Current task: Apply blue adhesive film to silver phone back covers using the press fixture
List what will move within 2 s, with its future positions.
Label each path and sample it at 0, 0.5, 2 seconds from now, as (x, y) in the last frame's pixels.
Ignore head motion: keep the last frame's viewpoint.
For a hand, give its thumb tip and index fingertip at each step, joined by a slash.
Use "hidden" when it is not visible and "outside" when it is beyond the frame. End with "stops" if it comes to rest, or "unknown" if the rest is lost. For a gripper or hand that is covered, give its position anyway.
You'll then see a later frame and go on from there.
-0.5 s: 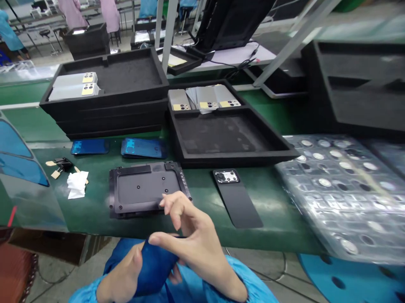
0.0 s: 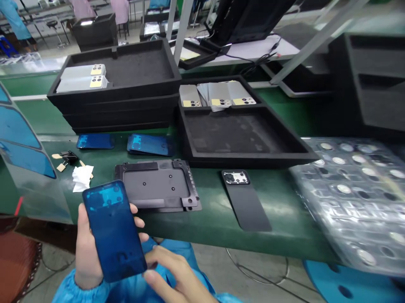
left hand: (88, 203)/(130, 207) (95, 199)/(131, 202) (99, 195)/(133, 200)
right hand: (147, 263)/(147, 273) (139, 260)/(142, 290) (137, 255)/(132, 281)

